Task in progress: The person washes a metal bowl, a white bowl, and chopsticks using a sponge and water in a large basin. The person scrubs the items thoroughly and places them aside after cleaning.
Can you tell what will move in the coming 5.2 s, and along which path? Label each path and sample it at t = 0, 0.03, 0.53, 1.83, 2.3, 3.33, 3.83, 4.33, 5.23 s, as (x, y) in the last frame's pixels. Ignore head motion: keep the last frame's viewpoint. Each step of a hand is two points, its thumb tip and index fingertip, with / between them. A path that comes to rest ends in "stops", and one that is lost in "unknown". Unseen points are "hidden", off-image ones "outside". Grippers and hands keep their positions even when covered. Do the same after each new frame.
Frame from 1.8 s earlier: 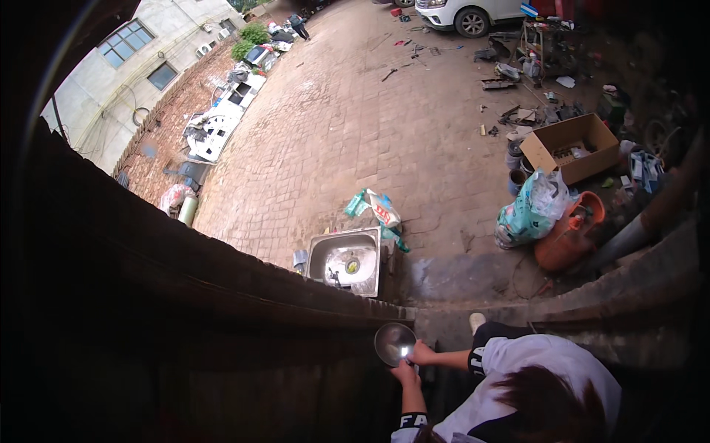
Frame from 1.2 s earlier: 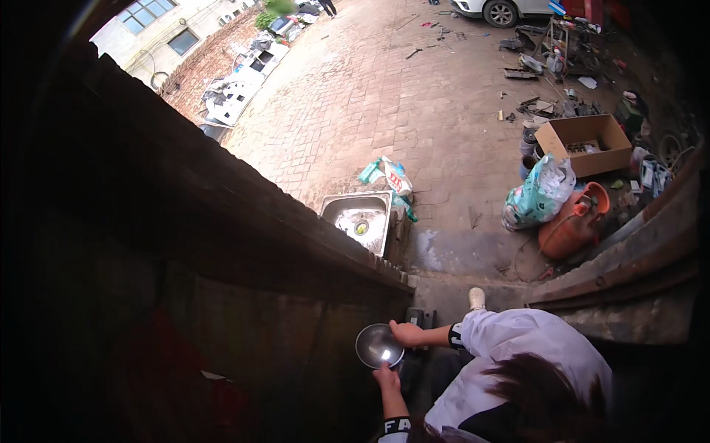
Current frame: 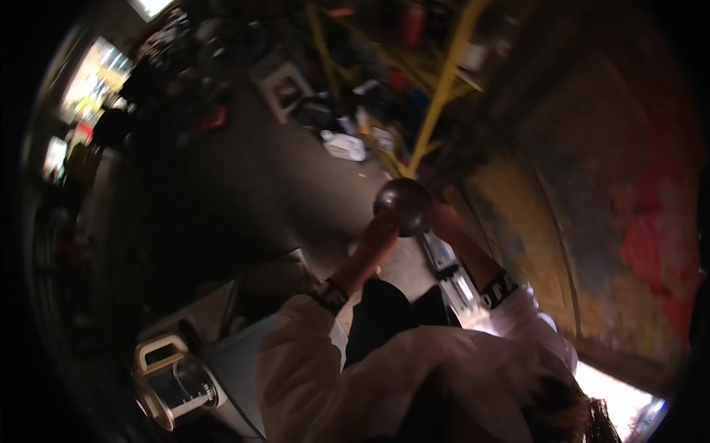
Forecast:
small steel bowl: (402, 205) (390, 198) (263, 147) (154, 264) (168, 288) stops
left hand: (396, 237)/(401, 216) (384, 227)/(387, 207) (274, 164)/(266, 155) (159, 261)/(161, 262) (171, 286)/(177, 292) (165, 281)/(173, 289) (165, 282)/(171, 288) (173, 281)/(177, 283) (169, 277)/(174, 283)
right hand: (428, 209)/(429, 209) (418, 207)/(419, 205) (284, 137)/(290, 139) (151, 249)/(154, 251) (162, 279)/(164, 279) (174, 275)/(176, 276) (175, 272)/(173, 276) (168, 279)/(162, 279) (168, 275)/(164, 281)

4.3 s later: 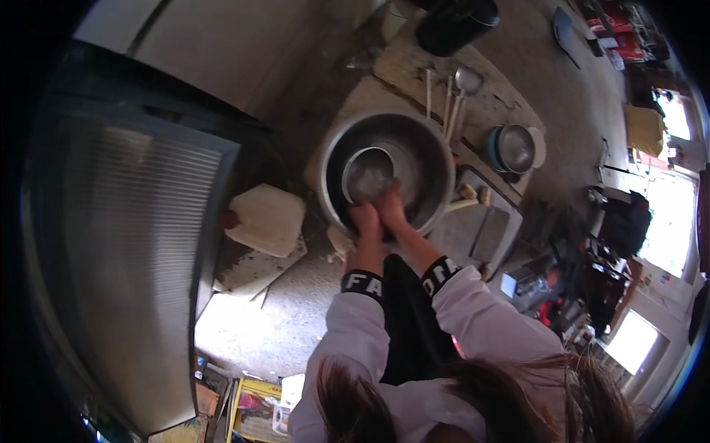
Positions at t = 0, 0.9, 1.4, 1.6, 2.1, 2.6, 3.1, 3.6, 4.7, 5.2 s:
small steel bowl: (367, 176) (368, 188) (370, 186) (371, 188) (378, 190) (381, 179) (381, 182) (390, 199) (383, 191) (383, 191)
left hand: (363, 199)/(357, 194) (369, 209)/(355, 200) (370, 207)/(354, 197) (378, 210)/(361, 197) (385, 221)/(378, 197) (391, 204)/(381, 170) (397, 207)/(399, 181) (394, 198)/(395, 197) (382, 197)/(381, 187) (368, 191)/(370, 180)
right hand: (380, 188)/(397, 173) (384, 196)/(394, 169) (385, 194)/(397, 167) (390, 193)/(399, 170) (406, 186)/(407, 177) (409, 172)/(409, 164) (402, 168)/(404, 163) (391, 160)/(379, 166) (401, 184)/(390, 185) (398, 161)/(386, 165)

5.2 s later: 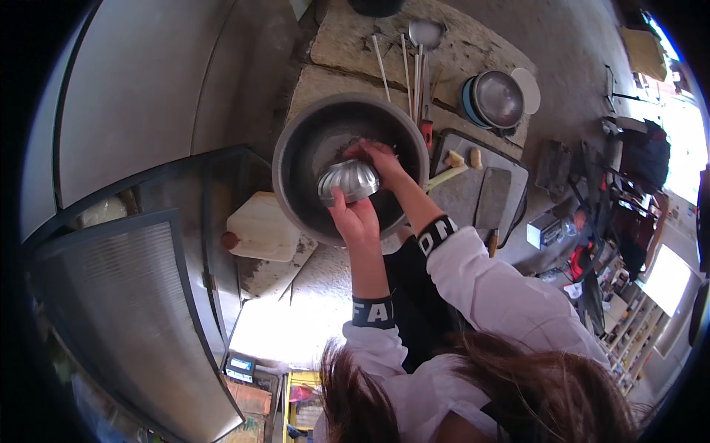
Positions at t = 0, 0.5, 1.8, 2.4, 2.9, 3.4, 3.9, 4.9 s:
small steel bowl: (348, 183) (350, 183) (349, 188) (373, 178) (346, 167) (350, 163) (361, 184) (520, 89)
small steel bowl: (498, 99) (498, 99) (498, 99) (498, 99) (498, 99) (498, 99) (498, 99) (462, 104)
left hand: (332, 188)/(333, 174) (328, 200)/(336, 187) (352, 197)/(347, 187) (378, 208)/(377, 195) (369, 195)/(355, 160) (373, 197)/(371, 174) (337, 212)/(342, 193) (449, 94)/(441, 77)
right hand: (361, 142)/(349, 150) (359, 152)/(357, 158) (348, 138)/(339, 150) (351, 129)/(353, 149) (360, 169)/(364, 151) (359, 157)/(370, 146) (385, 190)/(387, 165) (536, 106)/(525, 105)

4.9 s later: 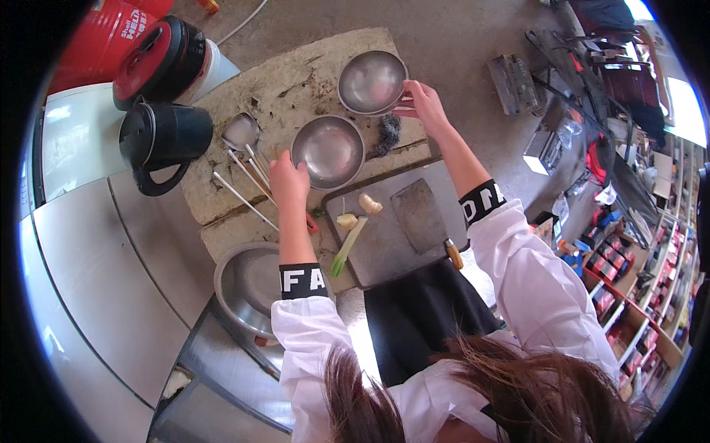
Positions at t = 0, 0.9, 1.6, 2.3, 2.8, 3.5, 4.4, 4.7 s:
small steel bowl: (328, 152) (306, 209) (287, 261) (285, 258) (289, 257) (292, 268) (288, 272) (294, 272)
left hand: (302, 164)/(286, 152) (288, 244)/(256, 247) (287, 277)/(285, 283) (295, 278)/(285, 274) (301, 277)/(292, 273) (304, 283)/(296, 277) (300, 296)/(289, 293) (321, 295)/(309, 286)
right hand: (407, 83)/(397, 89) (351, 194)/(347, 178) (290, 262)/(289, 248) (294, 254)/(293, 234) (296, 267)/(295, 246) (298, 263)/(279, 244) (294, 256)/(291, 247) (300, 262)/(296, 253)

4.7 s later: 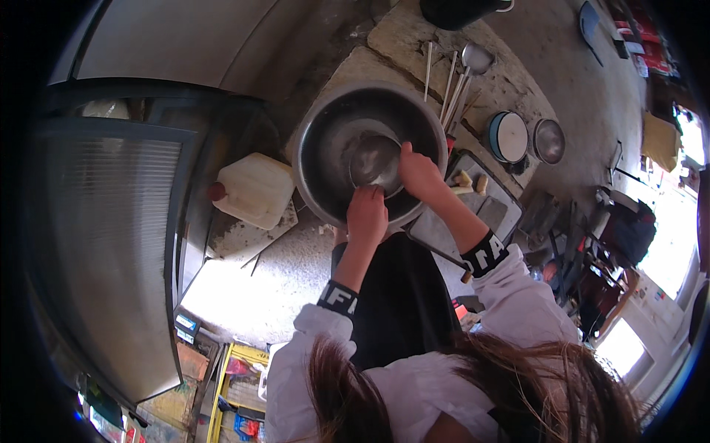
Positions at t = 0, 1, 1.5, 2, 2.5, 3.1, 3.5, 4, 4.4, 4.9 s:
small steel bowl: (376, 165) (377, 151) (381, 172) (390, 176) (368, 169) (370, 164) (363, 171) (383, 163) (385, 165) (397, 149)
left hand: (382, 206)/(379, 188) (384, 176)/(385, 145) (391, 180)/(388, 178) (391, 192)/(393, 184) (370, 180)/(366, 166) (344, 171)/(353, 158) (362, 171)/(368, 164) (360, 179)/(368, 179) (387, 169)/(386, 166) (413, 177)/(412, 169)
right hand: (408, 164)/(411, 155) (403, 142)/(406, 134) (384, 130)/(371, 134) (384, 129)/(379, 140) (386, 131)/(370, 136) (394, 131)/(386, 132) (396, 170)/(386, 163) (393, 123)/(379, 133) (391, 123)/(379, 127) (393, 123)/(386, 122)

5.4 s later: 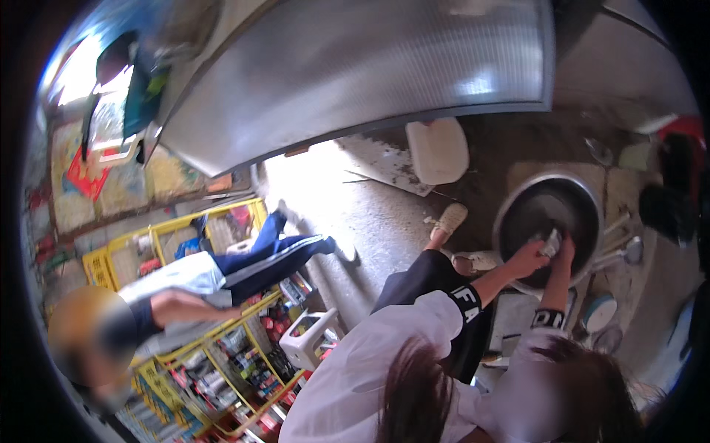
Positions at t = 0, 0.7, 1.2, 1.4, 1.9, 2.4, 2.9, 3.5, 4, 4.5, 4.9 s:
small steel bowl: (550, 245) (544, 244) (548, 248) (550, 242) (541, 237) (576, 279) (609, 345) (611, 339) (611, 339) hidden hidden
white and blue enamel bowl: (600, 313) (600, 313) (600, 313) (600, 313) (600, 313) (600, 313) (595, 305) (588, 336) (466, 311) (229, 255) (189, 223)
left hand: (544, 262)/(548, 253) (526, 273)/(537, 261) (513, 268)/(541, 252) (526, 272)/(551, 254) (528, 217)/(542, 204) (544, 253)/(555, 238) (585, 286)/(588, 274) (580, 319)/(580, 310) (439, 317)/(448, 290) (235, 262)/(241, 253) (197, 234)/(202, 229)
right hand: (562, 226)/(555, 222) (550, 250)/(561, 246) (558, 250)/(565, 242) (558, 250)/(565, 243) (549, 272)/(566, 260) (574, 298)/(585, 299) (601, 352)/(592, 358) (576, 346)/(576, 333) (467, 331)/(479, 310) (245, 248)/(251, 247) (195, 223)/(201, 218)

